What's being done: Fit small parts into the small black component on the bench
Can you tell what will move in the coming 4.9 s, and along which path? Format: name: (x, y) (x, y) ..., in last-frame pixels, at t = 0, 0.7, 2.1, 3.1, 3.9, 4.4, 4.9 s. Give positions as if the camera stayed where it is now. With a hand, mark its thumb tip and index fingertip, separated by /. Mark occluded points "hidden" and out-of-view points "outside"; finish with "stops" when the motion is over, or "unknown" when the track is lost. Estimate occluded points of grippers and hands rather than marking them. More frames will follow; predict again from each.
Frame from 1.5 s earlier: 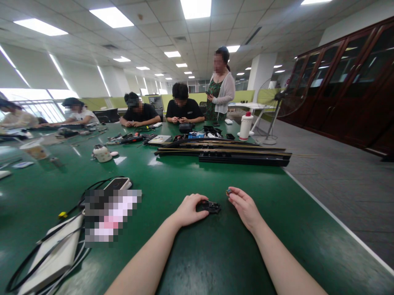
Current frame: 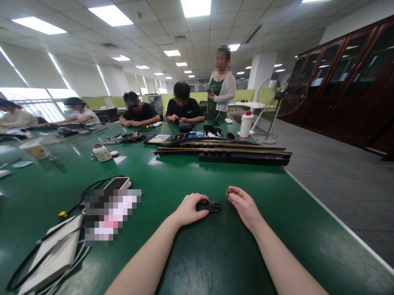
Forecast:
small gray scroll wheel: (228, 192) (220, 195) (213, 205) (213, 204) (213, 204) (213, 204) (212, 207)
right hand: (230, 193)/(229, 188) (220, 199)/(221, 193) (218, 214)/(213, 202) (218, 210)/(214, 201) (218, 210)/(214, 202) (218, 210)/(214, 203) (215, 215)/(210, 207)

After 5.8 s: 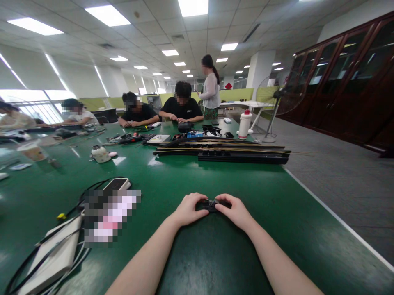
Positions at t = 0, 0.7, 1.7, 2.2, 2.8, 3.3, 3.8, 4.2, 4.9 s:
small gray scroll wheel: (215, 202) (222, 194) (227, 192) (226, 191) (222, 192) (215, 197) (211, 206) stops
right hand: (216, 206)/(215, 200) (222, 197)/(222, 192) (230, 191)/(228, 187) (229, 192)/(228, 187) (223, 194)/(222, 190) (214, 202)/(214, 196) (213, 212)/(209, 207) (216, 213)/(212, 199) (216, 213)/(212, 203)

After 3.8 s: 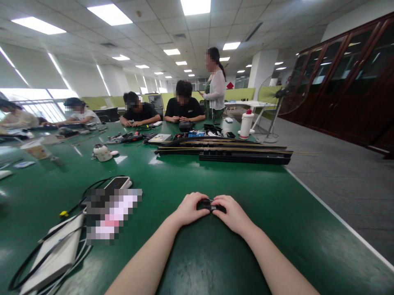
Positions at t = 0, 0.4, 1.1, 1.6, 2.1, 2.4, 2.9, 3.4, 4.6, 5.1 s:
small gray scroll wheel: (212, 206) (213, 204) (212, 205) (212, 205) (212, 206) (212, 206) (212, 206) (212, 205) (215, 202) (220, 197)
right hand: (214, 212)/(210, 207) (217, 213)/(213, 199) (217, 213)/(213, 203) (217, 212)/(213, 203) (217, 212)/(213, 203) (217, 212)/(213, 203) (217, 213)/(213, 202) (216, 212)/(213, 202) (216, 207)/(215, 201) (219, 201)/(221, 196)

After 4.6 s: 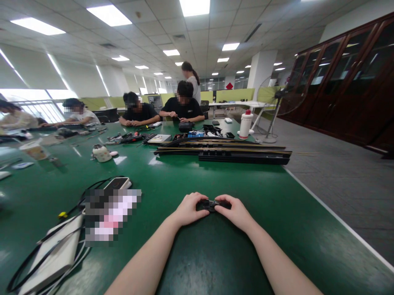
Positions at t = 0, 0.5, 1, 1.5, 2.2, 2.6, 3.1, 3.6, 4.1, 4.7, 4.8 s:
small gray scroll wheel: (215, 202) (220, 197) (224, 194) (226, 192) (227, 193) (224, 193) (216, 198) (212, 206) (213, 207) (211, 203) (211, 203)
right hand: (216, 207)/(214, 201) (219, 202)/(221, 196) (224, 197)/(225, 194) (227, 194)/(228, 190) (228, 192)/(227, 188) (226, 194)/(225, 189) (215, 203)/(215, 197) (214, 212)/(210, 207) (215, 214)/(211, 206) (216, 211)/(212, 201) (216, 211)/(212, 201)

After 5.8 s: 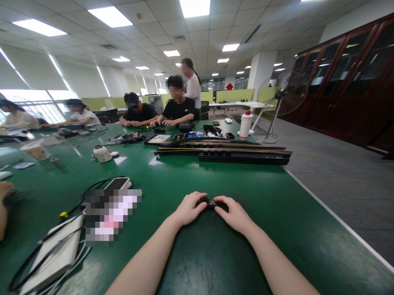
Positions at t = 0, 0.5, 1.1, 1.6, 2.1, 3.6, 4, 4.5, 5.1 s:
small gray scroll wheel: (212, 202) (212, 204) (211, 207) (214, 202) (220, 194) (229, 191) (227, 192) (215, 199) (212, 206)
left hand: (205, 204)/(208, 196) (208, 214)/(209, 198) stops
right hand: (216, 208)/(213, 201) (216, 212)/(212, 202) (214, 212)/(212, 209) (215, 206)/(214, 202) (220, 197)/(221, 193) (230, 189)/(230, 186) (228, 191)/(227, 188) (215, 203)/(214, 198) (214, 214)/(210, 203)

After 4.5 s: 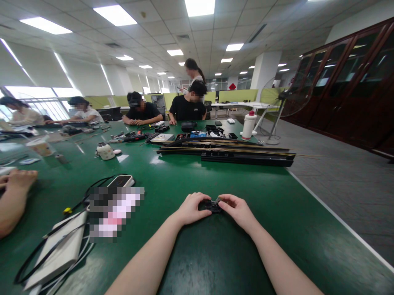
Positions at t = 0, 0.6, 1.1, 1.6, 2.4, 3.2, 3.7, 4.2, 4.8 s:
small gray scroll wheel: (218, 199) (215, 206) (215, 204) (215, 203) (214, 203) (216, 203) (223, 196) (229, 192) (232, 192)
left hand: (210, 214)/(211, 201) (210, 214)/(211, 201) (209, 210)/(211, 197) (208, 206)/(211, 197) (207, 206)/(210, 195) (210, 214)/(211, 201) stops
right hand: (218, 203)/(217, 198) (217, 214)/(213, 203) (218, 213)/(214, 200) (218, 211)/(214, 200) (217, 210)/(213, 202) (218, 207)/(216, 201) (222, 200)/(223, 194) (230, 193)/(230, 189) (234, 191)/(234, 188)

